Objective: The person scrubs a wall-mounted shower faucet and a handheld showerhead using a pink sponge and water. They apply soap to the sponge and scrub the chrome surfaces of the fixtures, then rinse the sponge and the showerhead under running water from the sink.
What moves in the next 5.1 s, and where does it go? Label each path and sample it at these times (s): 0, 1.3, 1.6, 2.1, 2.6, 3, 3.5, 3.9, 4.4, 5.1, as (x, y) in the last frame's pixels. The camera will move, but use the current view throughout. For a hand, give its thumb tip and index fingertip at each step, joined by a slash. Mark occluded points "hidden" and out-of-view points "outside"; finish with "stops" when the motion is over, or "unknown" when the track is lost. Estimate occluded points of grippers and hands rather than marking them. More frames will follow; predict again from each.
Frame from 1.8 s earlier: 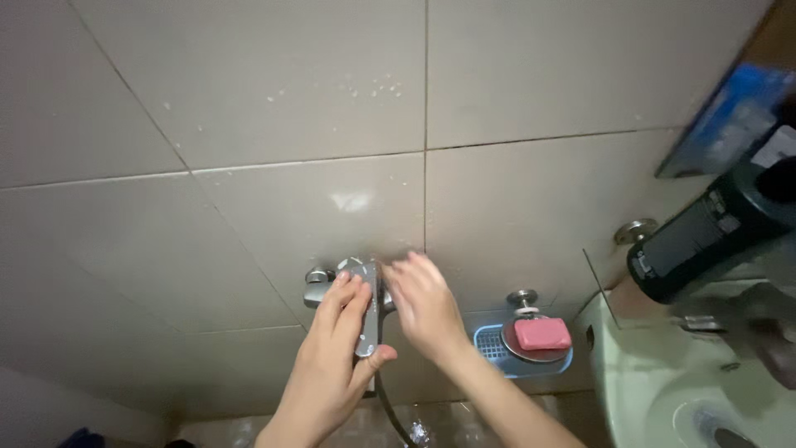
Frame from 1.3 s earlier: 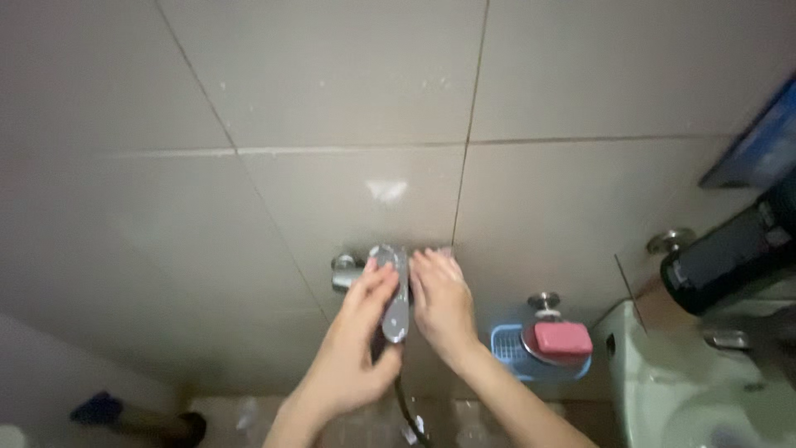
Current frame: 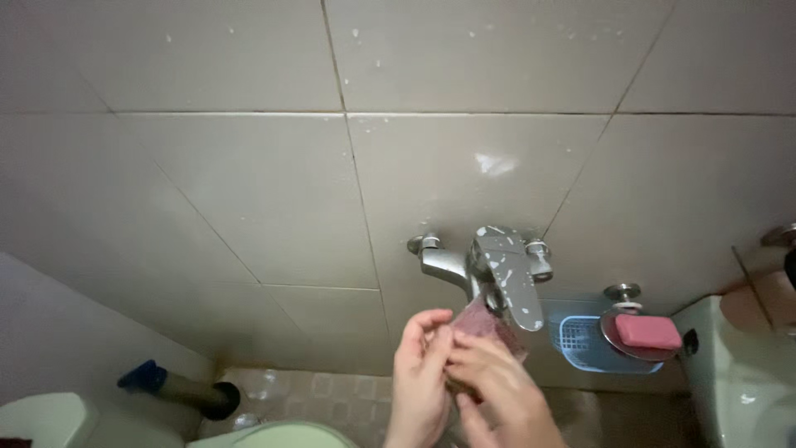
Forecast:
pink scrubbing sponge: (483, 326) (451, 276) (446, 246) (442, 247) (439, 245) (438, 250) (437, 249) (451, 242) (445, 272) (459, 300)
left hand: (445, 331)/(448, 315) (451, 288)/(423, 281) (444, 241)/(400, 227) (430, 244)/(420, 255) (424, 239)/(420, 250) (414, 238)/(416, 250) (414, 239)/(415, 252) (442, 247)/(420, 251) (444, 288)/(407, 273) (465, 315)/(448, 292)
right hand: (462, 388)/(454, 365) (472, 363)/(502, 307) (477, 360)/(506, 309) (468, 365)/(502, 305) (467, 366)/(499, 306) (468, 366)/(499, 302) (467, 364)/(499, 304) (472, 369)/(492, 310) (506, 345)/(498, 306) (528, 335)/(505, 297)

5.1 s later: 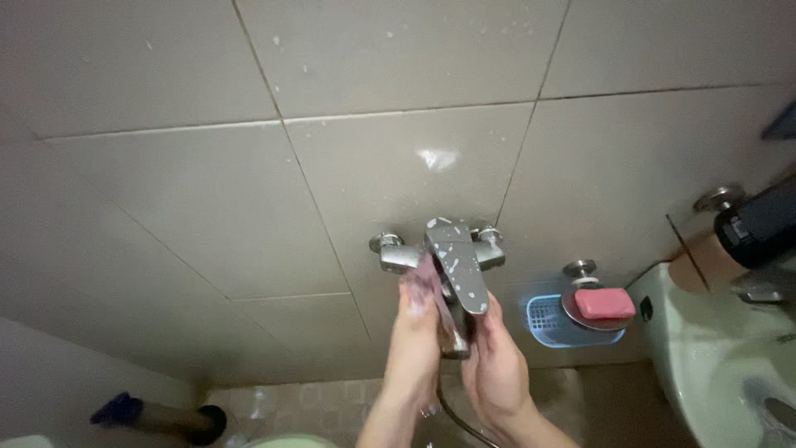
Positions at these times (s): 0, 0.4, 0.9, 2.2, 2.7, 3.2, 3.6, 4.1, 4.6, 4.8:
pink scrubbing sponge: (427, 286) (461, 327) (475, 264) (483, 261) (478, 287) (463, 286) (477, 285) (476, 281) (471, 282) (467, 280)
left hand: (433, 299)/(417, 280) (459, 359)/(432, 300) (393, 263)/(398, 252) (403, 219)/(412, 231) stops
right hand: (490, 310)/(467, 278) (464, 330)/(465, 300) (468, 255)/(468, 243) (488, 228)/(467, 228) (490, 268)/(472, 259) (477, 244)/(463, 240) (486, 243)/(471, 249) (484, 241)/(468, 245) (478, 239)/(456, 243) (481, 238)/(450, 240)

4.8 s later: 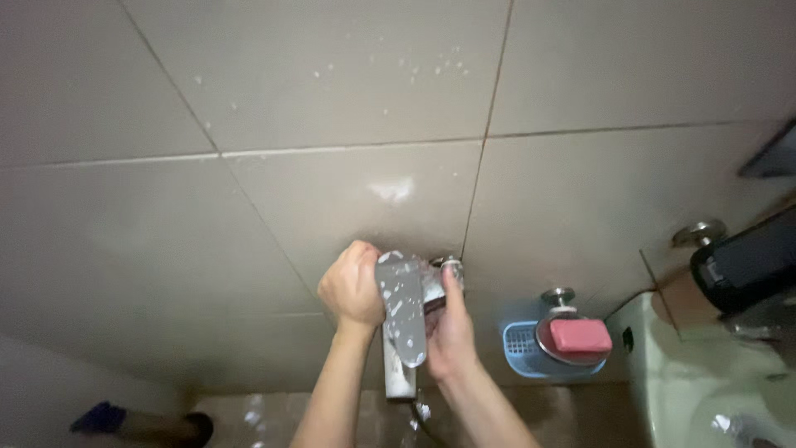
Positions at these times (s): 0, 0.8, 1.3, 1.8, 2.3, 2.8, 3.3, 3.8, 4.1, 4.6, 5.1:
pink scrubbing sponge: (433, 316) (452, 314) (439, 316) (432, 315) (417, 371) (427, 425) (374, 419) (377, 293) (394, 342) (391, 357) (384, 356)
left hand: (368, 252)/(378, 259) (365, 256)/(375, 260) (367, 255)/(375, 259) (365, 257)/(374, 262) (367, 256)/(374, 260) (352, 273)/(356, 261) (365, 421)/(368, 392) (390, 317)/(380, 288) (394, 376)/(390, 334) (396, 378)/(418, 374) (387, 364)/(411, 345)
right hand: (449, 272)/(417, 273) (462, 273)/(451, 277) (432, 310)/(412, 314) (424, 364)/(428, 330) (417, 385)/(421, 349) (448, 416)/(439, 387) (394, 412)/(390, 388) (436, 344)/(418, 332) (431, 351)/(415, 330) (411, 354)/(405, 347) (406, 356)/(406, 333)

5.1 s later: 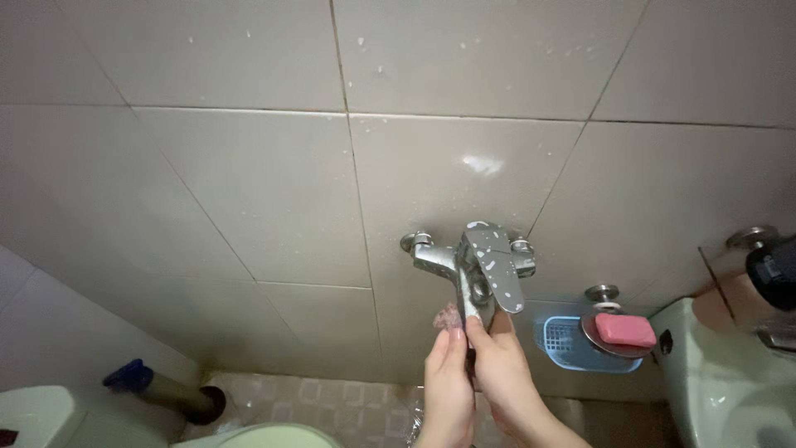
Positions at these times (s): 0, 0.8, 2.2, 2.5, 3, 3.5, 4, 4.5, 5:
pink scrubbing sponge: (448, 320) (441, 294) (462, 366) (506, 400) (470, 331) (471, 328) (510, 244) (494, 234) (497, 236)
left hand: (453, 326)/(472, 315) (429, 291)/(467, 295) (464, 376)/(465, 357) (485, 373)/(477, 352) (451, 308)/(456, 270) (433, 306)/(448, 274) (431, 309)/(442, 280) (447, 303)/(440, 274) (440, 302)/(444, 276)
right hand: (475, 319)/(469, 302) (464, 327)/(470, 307) (499, 365)/(478, 342) (518, 387)/(492, 371) (472, 352)/(474, 320) (494, 339)/(491, 333) (509, 265)/(506, 249) (479, 253)/(480, 255) (475, 253)/(470, 251)

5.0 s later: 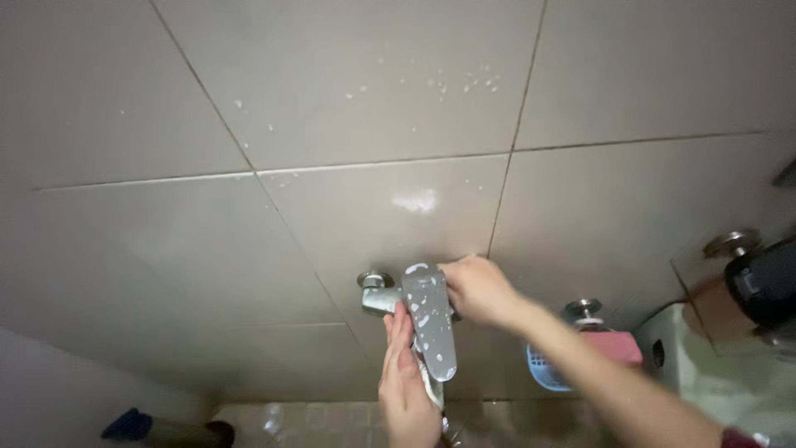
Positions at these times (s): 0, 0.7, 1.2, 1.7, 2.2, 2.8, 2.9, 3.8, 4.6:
pink scrubbing sponge: (457, 269) (462, 272) (469, 274) (467, 315) (459, 326) (452, 355) (454, 349) (416, 393) (402, 329)
left hand: (399, 354)/(405, 319) (399, 355)/(405, 323) (402, 354)/(404, 320) (402, 357)/(404, 322) (406, 355)/(409, 320) (400, 355)/(403, 316) (400, 356)/(403, 317) (402, 375)/(401, 357) (391, 325)/(392, 321)
right hand: (440, 287)/(435, 284) (468, 296)/(456, 276) (466, 290)/(468, 274) (488, 296)/(465, 286) (455, 334)/(431, 326) (444, 382)/(438, 362) (445, 369)/(434, 343) (452, 424)/(439, 402) (441, 371)/(447, 342)

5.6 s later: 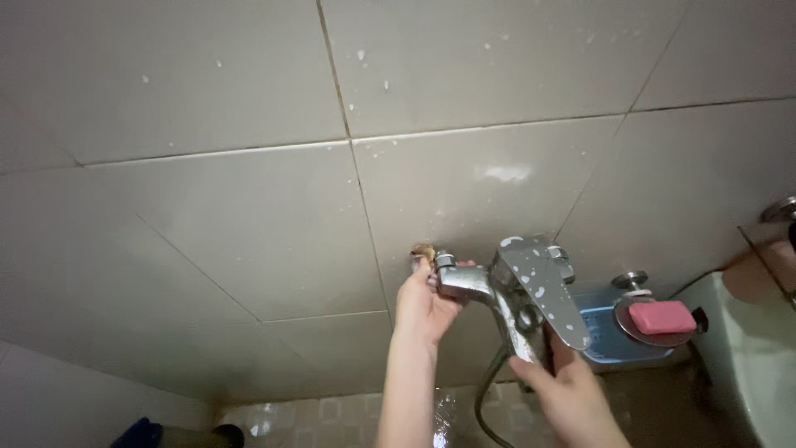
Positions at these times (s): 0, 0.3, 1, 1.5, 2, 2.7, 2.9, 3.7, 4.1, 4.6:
pink scrubbing sponge: (424, 260) (418, 264) (421, 266) (415, 271) (438, 269) (478, 250) (490, 277) (475, 261) (475, 272) (479, 288)
left hand: (423, 262)/(443, 257) (428, 264)/(434, 253) (420, 263)/(435, 260) (420, 262)/(428, 257) (447, 288)/(431, 269) (469, 256)/(473, 243) (485, 286)/(493, 267) (470, 264)/(472, 250) (475, 295)/(476, 275) (485, 315)/(485, 307)
right hand: (518, 360)/(537, 319) (511, 352)/(536, 305) (508, 355)/(537, 312) (504, 352)/(534, 311) (503, 352)/(529, 312) (501, 352)/(521, 311) (501, 355)/(518, 315) (493, 358)/(514, 321) (504, 350)/(516, 321) (509, 347)/(521, 323)

